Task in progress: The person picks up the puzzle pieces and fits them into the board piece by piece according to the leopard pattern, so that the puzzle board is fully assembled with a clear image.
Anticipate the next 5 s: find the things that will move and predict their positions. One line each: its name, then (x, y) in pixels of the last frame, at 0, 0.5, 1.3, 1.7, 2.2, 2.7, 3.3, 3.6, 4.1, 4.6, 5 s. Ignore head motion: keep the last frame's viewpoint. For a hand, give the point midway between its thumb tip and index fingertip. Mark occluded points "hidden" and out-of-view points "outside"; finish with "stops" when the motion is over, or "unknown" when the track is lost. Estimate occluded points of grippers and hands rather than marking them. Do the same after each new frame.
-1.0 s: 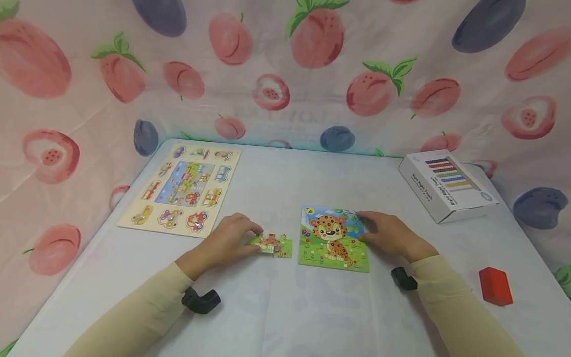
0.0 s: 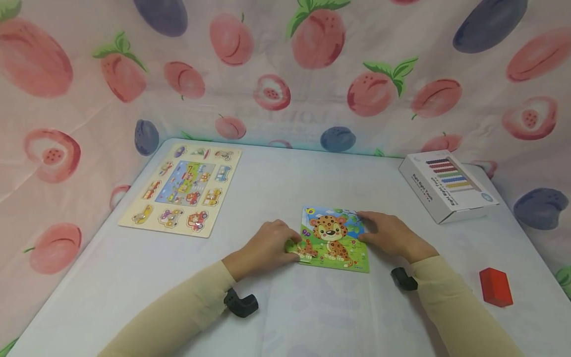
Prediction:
orange leopard-body puzzle piece: (305, 250) (317, 252) (331, 251) (335, 251) stops
left hand: (302, 250) (314, 252) (328, 253) (332, 253) (334, 252) (333, 253) (332, 253) (330, 253) (318, 250) (298, 244) (285, 244)

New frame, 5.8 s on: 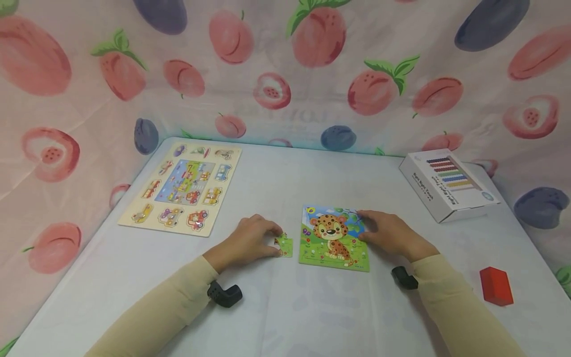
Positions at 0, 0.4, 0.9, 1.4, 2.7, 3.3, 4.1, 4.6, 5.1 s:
green grass puzzle piece: (285, 247) (284, 246) (285, 245) (285, 245) (288, 237) (287, 238) (313, 245) (344, 249) (354, 250)
left hand: (283, 245) (285, 244) (284, 242) (283, 244) (286, 234) (285, 237) (319, 245) (340, 250) (350, 252)

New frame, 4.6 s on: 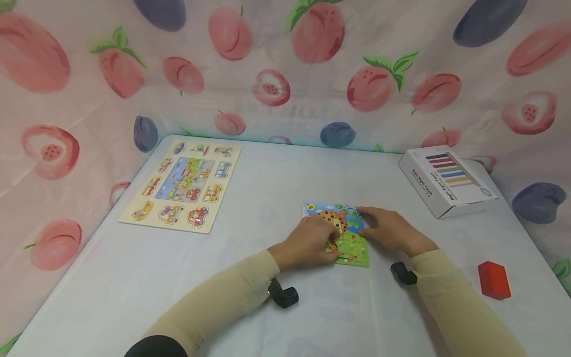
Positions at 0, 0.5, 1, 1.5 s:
left hand: (339, 246) (350, 248) stops

